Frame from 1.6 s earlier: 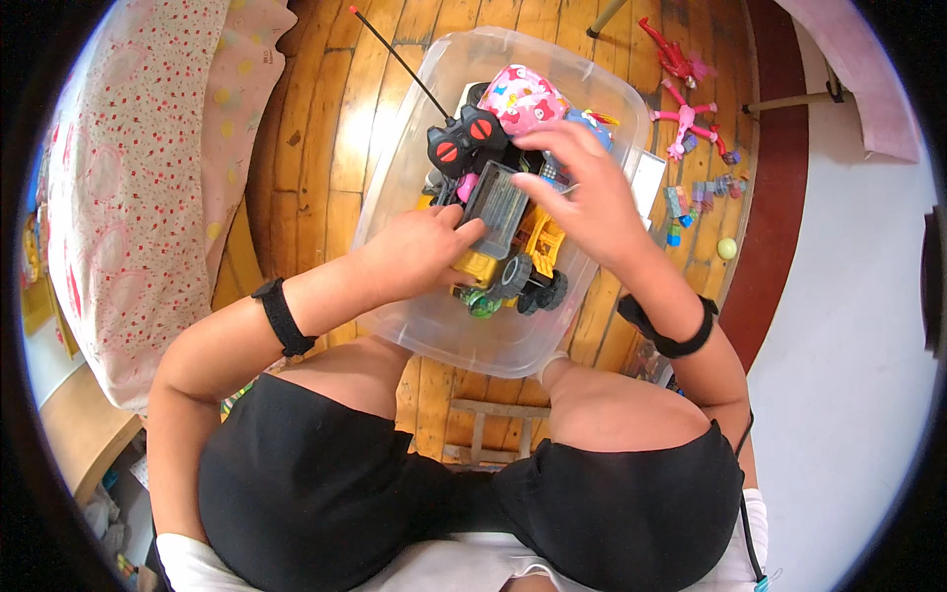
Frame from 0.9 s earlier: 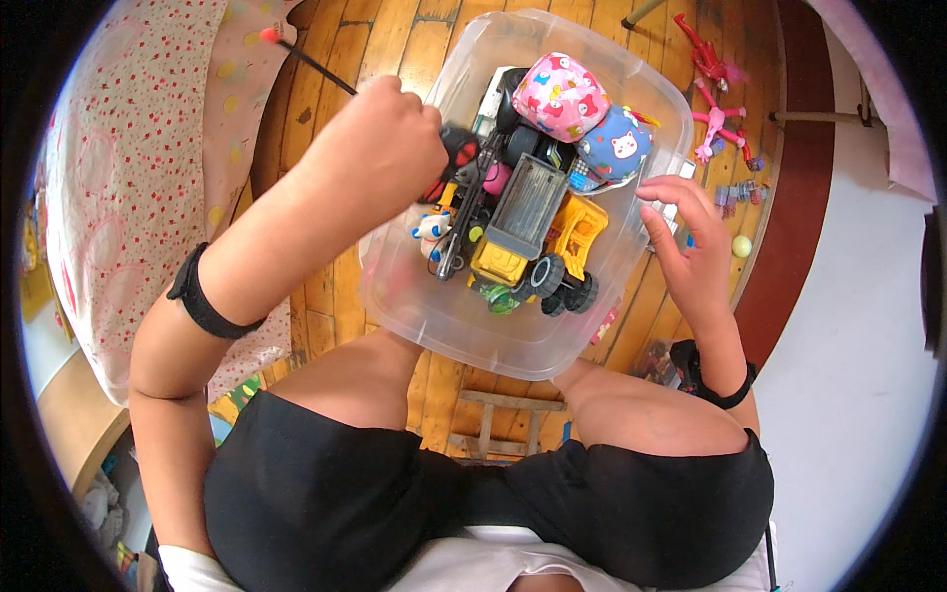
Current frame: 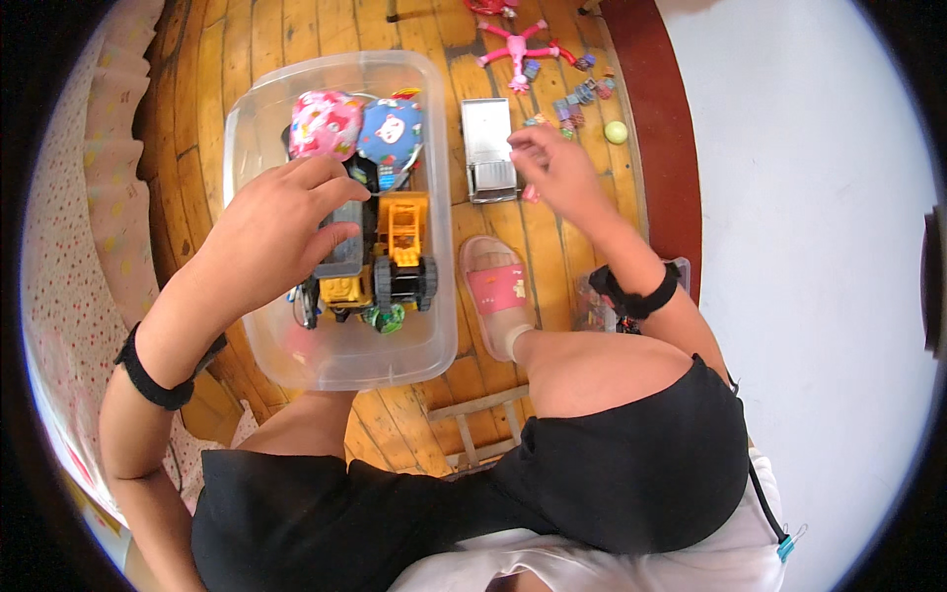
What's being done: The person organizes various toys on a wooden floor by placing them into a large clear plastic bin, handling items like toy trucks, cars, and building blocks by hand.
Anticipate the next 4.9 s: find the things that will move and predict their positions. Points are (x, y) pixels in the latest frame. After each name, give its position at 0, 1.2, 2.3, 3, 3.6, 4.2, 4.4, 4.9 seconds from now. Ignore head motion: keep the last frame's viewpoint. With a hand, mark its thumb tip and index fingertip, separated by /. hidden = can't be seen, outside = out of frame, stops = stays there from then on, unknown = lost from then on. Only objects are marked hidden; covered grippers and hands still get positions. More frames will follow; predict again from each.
small pink toy: (530, 192) (530, 192) (472, 88) hidden hidden hidden hidden hidden
pink suction-cup giraffe toy: (516, 47) (516, 47) (516, 47) (516, 47) (526, 79) outside (510, 4) (598, 27)
red action figure with pink propeller: (491, 6) (491, 6) (491, 6) (491, 6) (491, 6) (491, 6) outside (560, 88)
left hand: (339, 224)/(353, 190) (248, 162)/(258, 138) (244, 102)/(248, 83) (364, 138)/(371, 101) (508, 35)/(501, 31) (586, 122)/(577, 109) (564, 119)/(559, 112) (559, 133)/(558, 134)
right hand: (511, 161)/(513, 134) (424, 112)/(421, 97) (468, 107)/(484, 73) (512, 119)/(516, 101) (530, 115)/(531, 96) (524, 15)/(525, 2) (513, 33)/(512, 25) (601, 69)/(599, 48)

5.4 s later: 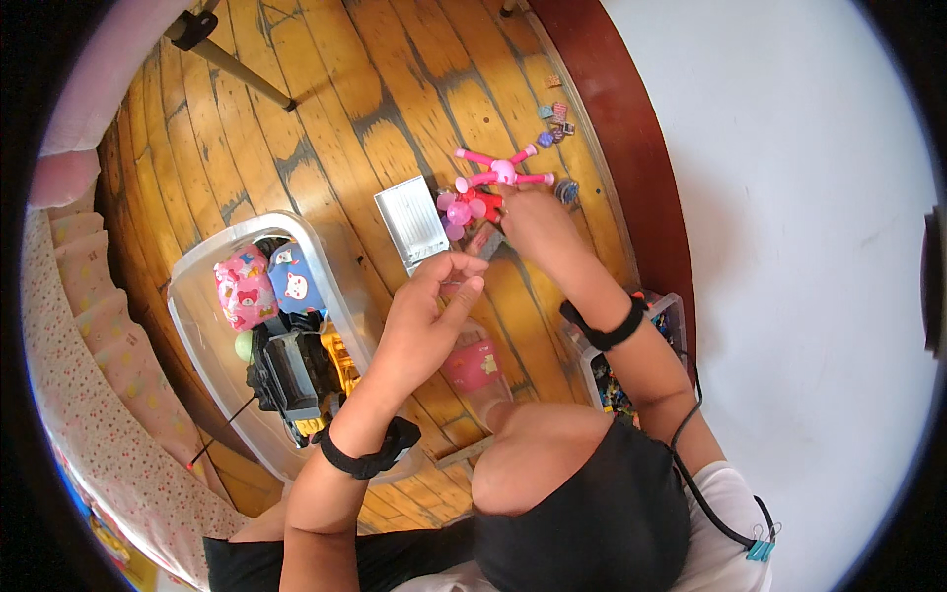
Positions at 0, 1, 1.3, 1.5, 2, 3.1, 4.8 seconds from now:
pink suction-cup giraffe toy: (502, 170) (546, 183) (602, 144) (575, 149) (246, 311) (243, 388) (203, 412)
red action figure with pink propeller: (473, 206) (505, 201) (540, 215) (316, 293) (232, 326) (225, 336) (225, 336)
yellow and gray dump truck: (296, 379) (296, 379) (296, 379) (296, 379) (296, 379) (305, 377) (326, 423)
left hand: (478, 282)/(479, 272) (480, 217)/(473, 191) (500, 256)/(491, 228) (303, 285)/(301, 279) (228, 338)/(220, 312) (306, 428)/(305, 397) (320, 465)/(312, 459)
right hand: (512, 216)/(508, 187) (558, 228)/(556, 194) (607, 219)/(616, 180) (596, 244)/(603, 193) (368, 363)/(329, 315) (303, 373)/(288, 359) (275, 427)/(239, 395)

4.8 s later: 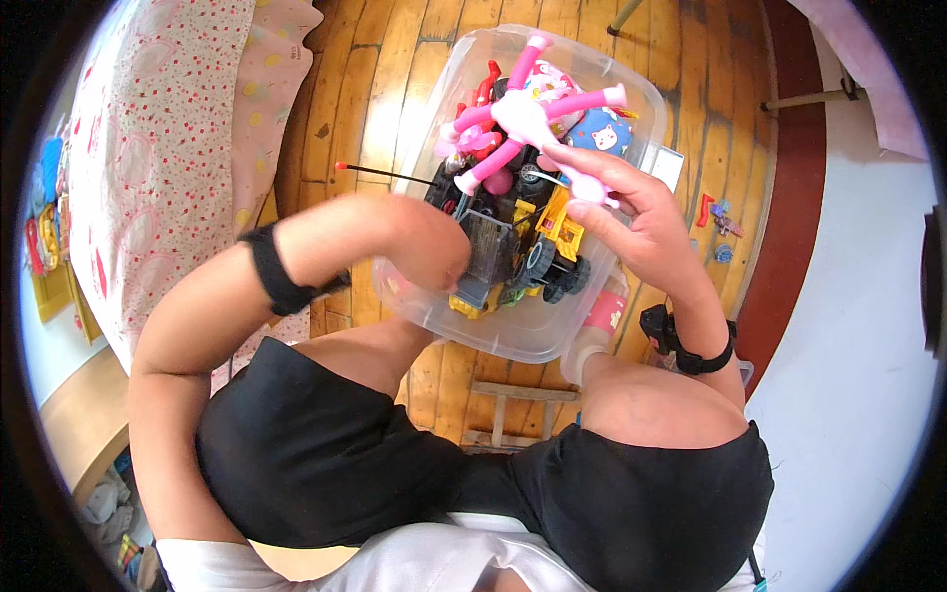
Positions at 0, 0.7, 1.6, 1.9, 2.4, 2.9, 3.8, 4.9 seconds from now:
pink suction-cup giraffe toy: (522, 118) (424, 243) (439, 235) stops
silver toy pickup truck: (664, 170) (664, 170) (649, 191) (660, 188) (566, 201) (529, 168) (543, 159) (551, 149)
yellow toy front loader: (556, 243) (556, 243) (556, 243) (556, 243) (556, 243) (556, 243) (562, 264) (556, 269)
left hand: (450, 294)/(435, 286) (456, 163)/(411, 191) (531, 199)/(526, 192) (527, 164)/(521, 159) (463, 263)/(495, 222) (448, 277)/(482, 223) (511, 326)/(550, 278) (525, 290)/(550, 277)
right hand: (578, 200)/(560, 147) (493, 334)/(463, 270) (658, 222)/(667, 190) (645, 237)/(660, 201) (609, 293)/(602, 215) (539, 248)/(537, 184) (545, 237)/(567, 162) (563, 187)/(575, 115)

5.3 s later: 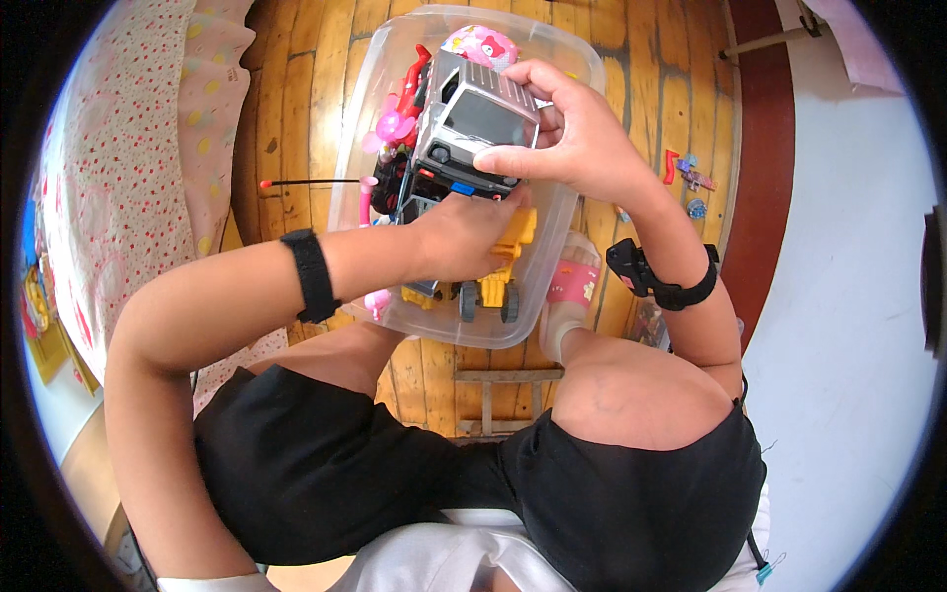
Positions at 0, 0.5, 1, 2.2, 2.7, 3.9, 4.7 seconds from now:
silver toy pickup truck: (473, 126) (476, 130) (453, 141) (483, 147) (484, 157) (550, 166) (550, 166)
yellow toy front loader: (500, 259) (496, 262) (492, 279) (479, 277) stops
small red plastic piece: (669, 167) (669, 167) (669, 167) (669, 167) (669, 167) (669, 167) (661, 142)
left hand: (501, 256)/(519, 218) (466, 327)/(473, 317) (480, 339)/(491, 325) (438, 199)/(465, 167) (431, 106)/(488, 90) (533, 141)/(552, 133) (636, 84)/(637, 79)
right hand: (489, 166)/(497, 89) (481, 175)/(491, 96) (468, 224)/(468, 151) (532, 198)/(518, 189) (537, 207)/(501, 191) (656, 226)/(690, 216) (662, 163)/(671, 165)

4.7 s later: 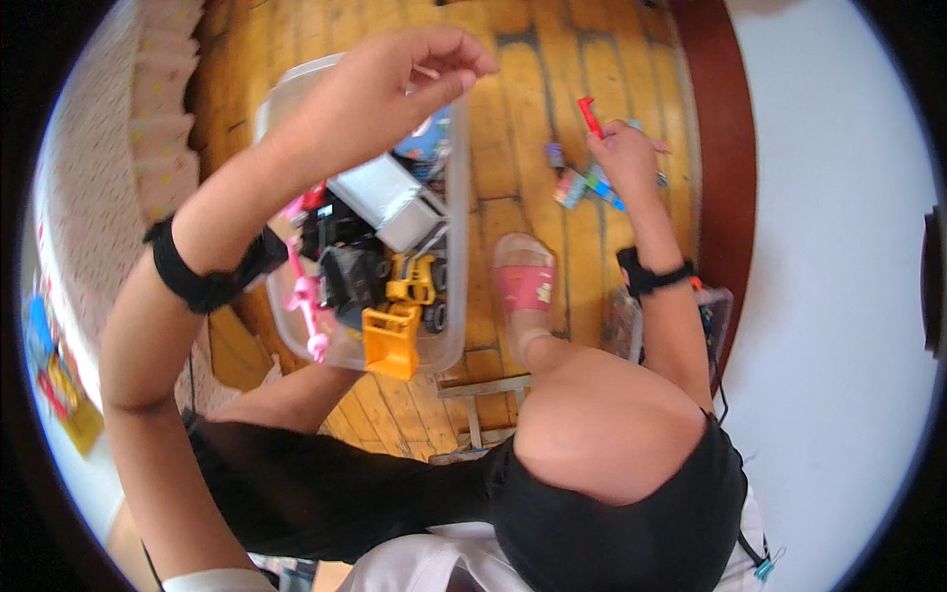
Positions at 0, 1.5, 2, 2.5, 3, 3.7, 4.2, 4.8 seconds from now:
teal, pink and purple building blocks: (570, 186) hidden hidden (371, 172) (376, 191) (383, 195) stops
blue, purple and brown building blocks: hidden (599, 137) (596, 172) (603, 175) (602, 174) (593, 175) (627, 171) (504, 174)
left hand: (471, 79)/(483, 70) (568, 208)/(559, 140) (561, 201)/(570, 163) (387, 207)/(386, 140) (363, 229)/(391, 172) (380, 183)/(377, 140) (532, 189)/(536, 167) (469, 106)/(532, 130)
right hand: (590, 141)/(604, 140) (592, 140)/(615, 112) (585, 179)/(607, 146) (583, 199)/(611, 148) (585, 201)/(610, 148) (574, 197)/(593, 170) (606, 171)/(627, 157) (489, 242)/(494, 144)

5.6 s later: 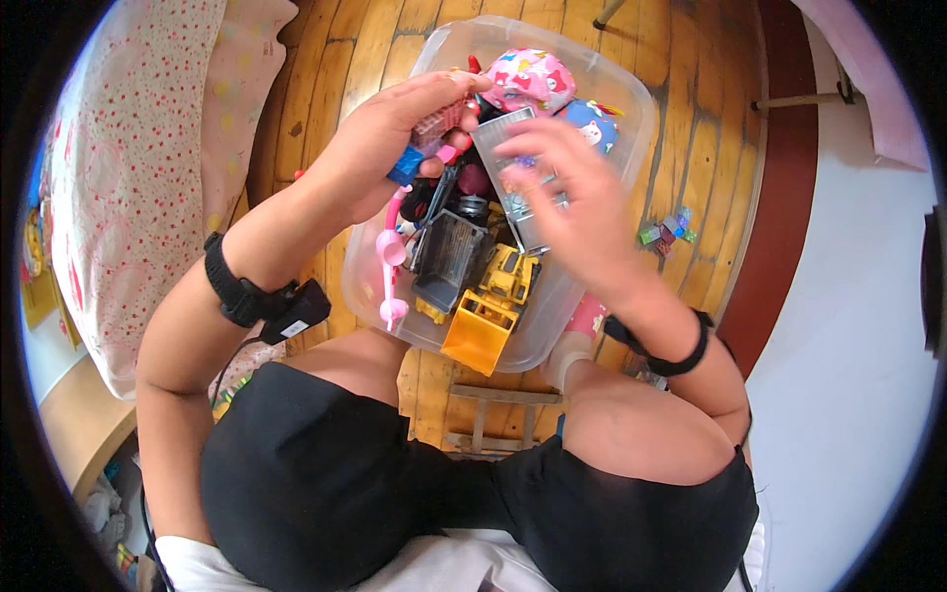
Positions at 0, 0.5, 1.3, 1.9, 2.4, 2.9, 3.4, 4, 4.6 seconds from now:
blue, purple and brown building blocks: (426, 142) (486, 162) (462, 138) (490, 152) (503, 149) (458, 149) (447, 132) (449, 133) (454, 121)
left hand: (459, 76)/(495, 88) (520, 115)/(532, 150) (459, 84)/(503, 100) (497, 171)/(537, 121) (508, 161)/(516, 114) (495, 120)/(501, 94) (479, 96)/(495, 88) (481, 97)/(500, 93) (474, 88)/(494, 88)
right hand: (518, 179)/(514, 151) (544, 141)/(532, 109) (547, 152)/(535, 139) (525, 152)/(506, 121) (533, 133)/(517, 108) (531, 147)/(516, 129) (541, 141)/(528, 123) (545, 151)/(532, 127) (511, 139)/(506, 120)

